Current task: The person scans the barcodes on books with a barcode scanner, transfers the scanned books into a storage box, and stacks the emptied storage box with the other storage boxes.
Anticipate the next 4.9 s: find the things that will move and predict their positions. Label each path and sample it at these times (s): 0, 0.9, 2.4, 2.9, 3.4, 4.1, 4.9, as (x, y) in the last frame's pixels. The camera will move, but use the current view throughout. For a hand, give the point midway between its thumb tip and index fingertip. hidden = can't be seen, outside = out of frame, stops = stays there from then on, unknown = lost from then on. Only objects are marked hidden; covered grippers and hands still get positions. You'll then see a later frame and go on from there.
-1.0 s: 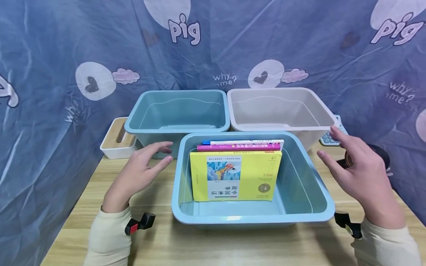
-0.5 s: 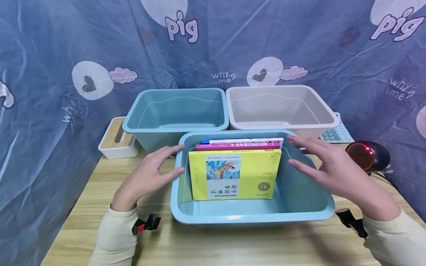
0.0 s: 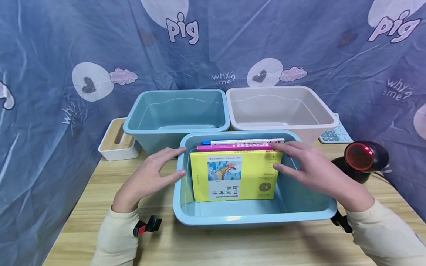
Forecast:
yellow book: (235, 176) (237, 181) hidden hidden (384, 178) (359, 189) (359, 188)
right hand: (277, 157) (269, 168) unknown

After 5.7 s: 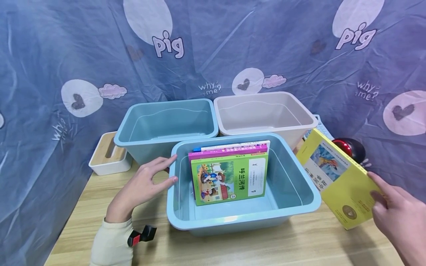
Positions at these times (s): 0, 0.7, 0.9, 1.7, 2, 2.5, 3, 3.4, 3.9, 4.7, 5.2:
yellow book: (338, 180) (345, 181) (340, 167) (313, 96) (257, 84) (196, 81) (172, 93) (170, 118) (169, 131) (167, 136) (167, 137)
right hand: (384, 184) (399, 188) unknown

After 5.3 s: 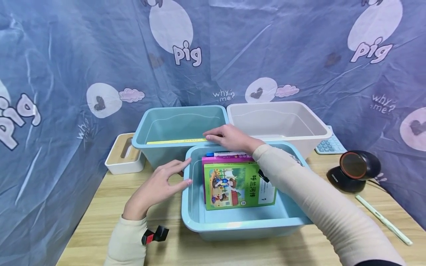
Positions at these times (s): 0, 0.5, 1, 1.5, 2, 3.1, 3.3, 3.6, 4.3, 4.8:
right hand: (207, 137) (213, 136) (231, 135) (261, 147) (278, 166) (272, 172) (271, 173) (268, 174) (269, 174) (273, 174)

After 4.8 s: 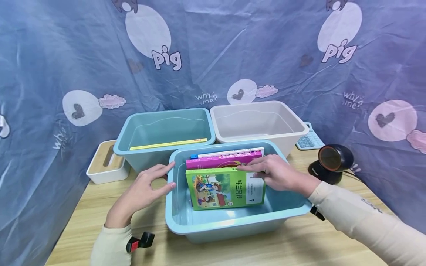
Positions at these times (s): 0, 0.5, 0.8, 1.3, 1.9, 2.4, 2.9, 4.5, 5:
green book: (227, 188) (240, 161) (262, 135) (316, 118) (362, 143) (346, 171) (330, 180) (329, 180) (327, 151)
right hand: (254, 171) (273, 152) (305, 135) (371, 121) (421, 145) (393, 172) (369, 180) (374, 180) unknown

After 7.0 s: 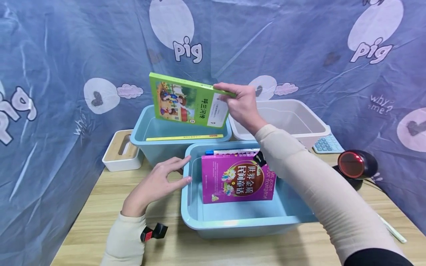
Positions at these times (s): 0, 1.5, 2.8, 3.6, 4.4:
green book: (192, 101) (187, 135) stops
right hand: (222, 90) (208, 127) (238, 126) (275, 158) (271, 163)

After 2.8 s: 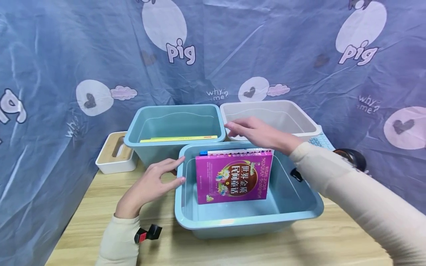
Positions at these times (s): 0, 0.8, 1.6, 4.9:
magenta book: (234, 178) (234, 178) (234, 180) (366, 192)
right hand: (231, 127) (267, 157) (263, 162) (425, 187)

